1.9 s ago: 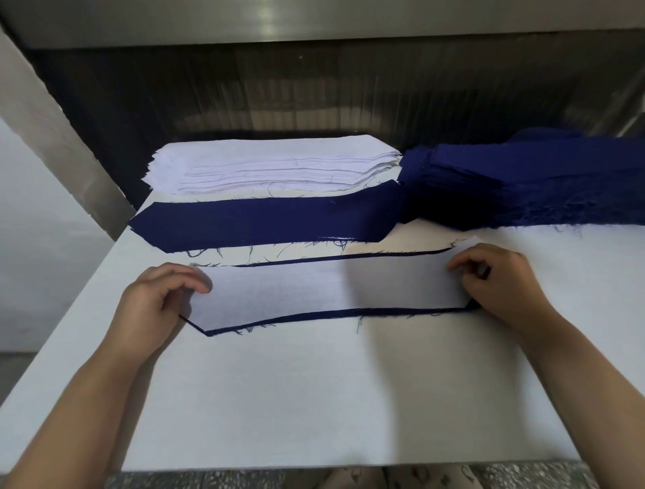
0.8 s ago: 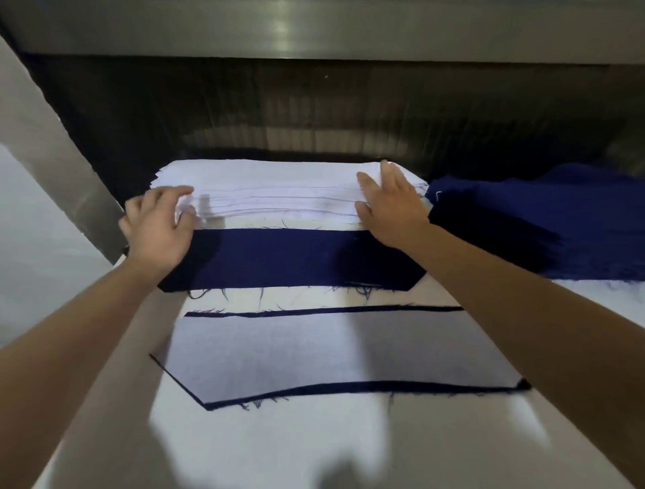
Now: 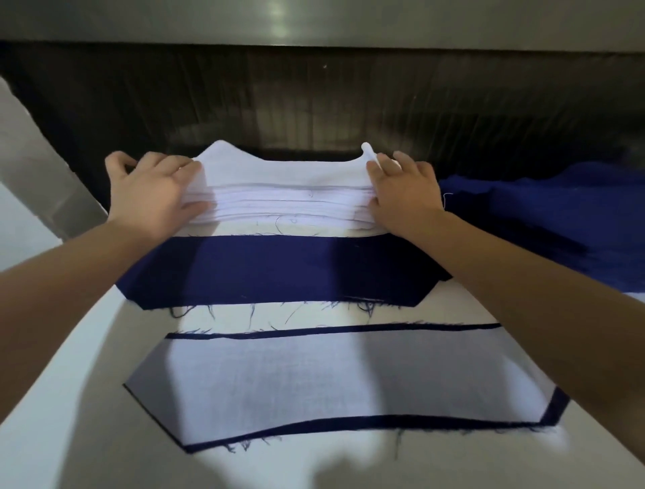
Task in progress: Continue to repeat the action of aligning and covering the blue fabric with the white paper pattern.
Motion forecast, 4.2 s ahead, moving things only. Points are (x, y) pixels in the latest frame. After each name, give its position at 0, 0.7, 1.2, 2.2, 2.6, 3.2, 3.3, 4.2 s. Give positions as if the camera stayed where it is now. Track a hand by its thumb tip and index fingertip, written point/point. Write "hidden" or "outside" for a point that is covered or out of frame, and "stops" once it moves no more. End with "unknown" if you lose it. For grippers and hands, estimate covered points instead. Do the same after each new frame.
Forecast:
white paper collar pattern: (287, 173) (318, 261) (351, 350) (351, 365) (348, 367) (348, 361) stops
left hand: (199, 200)/(189, 179) (169, 261)/(176, 258) (183, 357)/(197, 350) (166, 362)/(177, 354) (140, 383)/(175, 365) (150, 377)/(180, 366) (152, 378)/(180, 368) (149, 374)/(174, 373)
right hand: (371, 191)/(370, 159) (473, 205)/(450, 210) (532, 329)/(515, 345) (530, 361)/(530, 369) (524, 362)/(514, 360) (536, 364)/(515, 361) (534, 364)/(514, 360) (526, 365)/(514, 362)

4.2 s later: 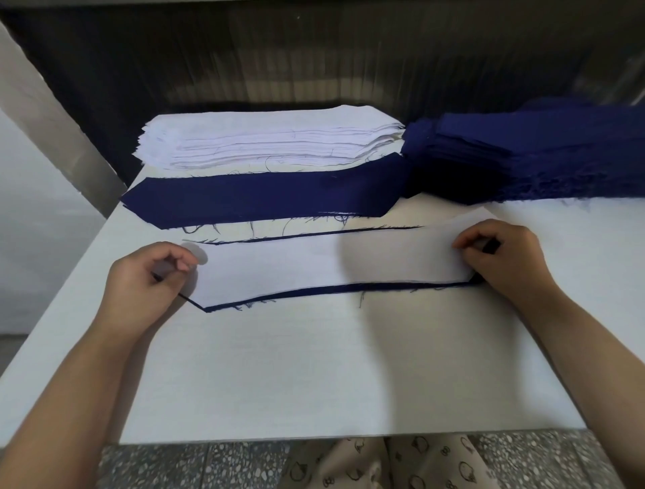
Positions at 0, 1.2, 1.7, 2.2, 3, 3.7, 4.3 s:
white paper collar pattern: (329, 259) (347, 264) (347, 264) (347, 264) (347, 264) (347, 264) hidden
navy fabric collar piece: hidden (588, 121) (613, 112) (624, 98) (399, 164) (341, 258) (337, 260)
left hand: (172, 270)/(191, 266) (305, 160)/(327, 158) (431, 125)/(435, 118) (503, 74)/(498, 106) (252, 187)/(253, 172) (183, 251)/(194, 243) (174, 259)/(184, 247)
right hand: (466, 250)/(454, 245) (483, 133)/(485, 113) (496, 113)/(484, 120) (513, 112)/(513, 94) (517, 142)/(521, 123) (478, 220)/(478, 208) (470, 243)/(467, 223)

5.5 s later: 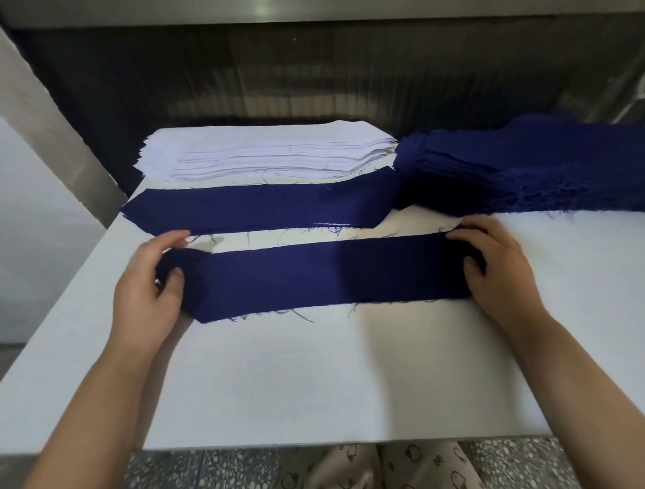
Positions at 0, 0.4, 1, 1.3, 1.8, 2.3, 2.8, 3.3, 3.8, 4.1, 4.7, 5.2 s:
navy fabric collar piece: (324, 273) (316, 268) (274, 203) (274, 206) (268, 204) stops
navy fabric collar piece: hidden hidden hidden hidden (537, 133) (575, 130) (593, 128) (593, 124) (589, 124) (591, 128) (599, 131) (558, 136)
left hand: (170, 274)/(189, 234) (184, 259)/(189, 248) (172, 193)/(159, 172) (171, 206)/(168, 183) (239, 188)/(242, 166) (393, 163)/(403, 144) (442, 144)/(442, 137) (498, 113)/(502, 104) (498, 126)/(493, 115) (483, 118)/(484, 140) (467, 130)/(481, 116) (432, 116)/(439, 135)
right hand: (475, 260)/(449, 232) (485, 251)/(448, 243) (403, 191)/(378, 188) (390, 193)/(377, 192) (440, 157)/(426, 145) (463, 141)/(456, 148) (467, 132)/(475, 128) (486, 130)/(491, 112) (492, 163)/(484, 155) (481, 185)/(476, 166) (490, 182)/(496, 151) (552, 153)/(565, 126)

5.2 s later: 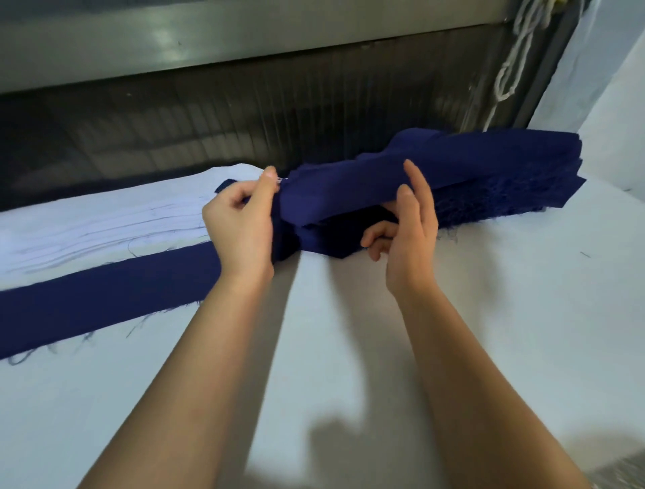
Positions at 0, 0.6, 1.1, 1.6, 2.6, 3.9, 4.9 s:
navy fabric collar piece: (388, 178) (260, 277) (201, 346) (202, 343) (226, 358) stops
white paper collar pattern: hidden hidden (104, 206) (104, 206) (104, 206) (162, 303) (199, 350)
left hand: (268, 169)/(278, 190) (92, 345)/(73, 347) (36, 404)/(11, 386) (47, 388)/(39, 364) (101, 226)/(78, 212) (42, 329)/(55, 321) (6, 400)/(44, 371)
right hand: (401, 188)/(406, 159) (355, 245)/(341, 231) (333, 291)/(322, 282) (277, 298)/(270, 295) (211, 200)/(220, 185) (275, 263)/(261, 261) (351, 292)/(329, 280)

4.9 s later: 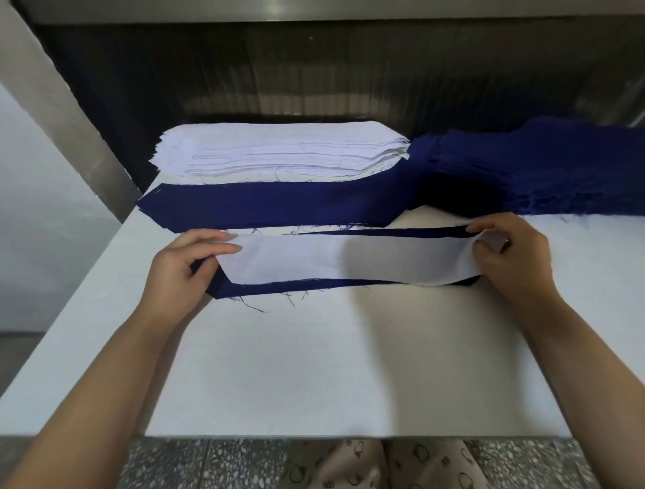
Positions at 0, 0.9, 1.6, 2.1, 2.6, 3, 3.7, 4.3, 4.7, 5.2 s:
white paper collar pattern: (348, 258) (339, 260) (341, 260) (340, 261) (340, 260) (337, 268) stops
white paper collar pattern: (280, 133) (280, 133) (280, 133) (280, 133) (280, 133) (280, 133) (280, 133) (295, 130) (298, 132) (326, 207)
left hand: (206, 256)/(233, 243) (196, 259)/(211, 248) (202, 263)/(219, 255) (200, 266)/(217, 253) (201, 266)/(214, 250) (193, 235)/(195, 217) (232, 143)/(228, 129) (228, 140)/(221, 128) (220, 134)/(213, 134) (216, 212)/(221, 209)
right hand: (483, 245)/(469, 228) (474, 248)/(461, 239) (476, 249)/(460, 240) (481, 249)/(462, 239) (492, 245)/(476, 234) (450, 229)/(441, 223) (359, 138)/(364, 124) (366, 134)/(367, 135) (374, 115)/(380, 108) (435, 188)/(425, 178)

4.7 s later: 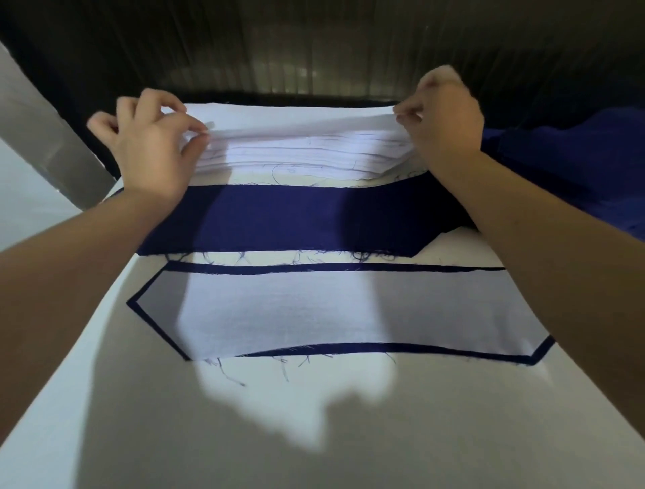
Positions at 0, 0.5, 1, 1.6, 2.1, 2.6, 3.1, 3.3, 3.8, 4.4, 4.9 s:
white paper collar pattern: (302, 123) (337, 239) (354, 306) (353, 309) (353, 312) (354, 311) (353, 310) (364, 309) stops
left hand: (199, 123)/(191, 122) (190, 233)/(197, 229) (169, 316)/(201, 307) (174, 297)/(170, 279) (180, 309)/(179, 299) (170, 306)/(179, 291) (165, 301)/(175, 283) (164, 295)/(180, 283) (321, 224)/(333, 213) (433, 208)/(441, 185) (456, 223)/(465, 200)
right hand: (404, 102)/(413, 91) (487, 213)/(479, 203) (530, 313)/(503, 307) (521, 287)/(515, 280) (531, 297)/(516, 283) (529, 304)/(511, 288) (548, 289)/(528, 276) (579, 240)/(563, 215) (519, 177)/(529, 146) (541, 154)/(543, 153) (547, 148)/(541, 149)

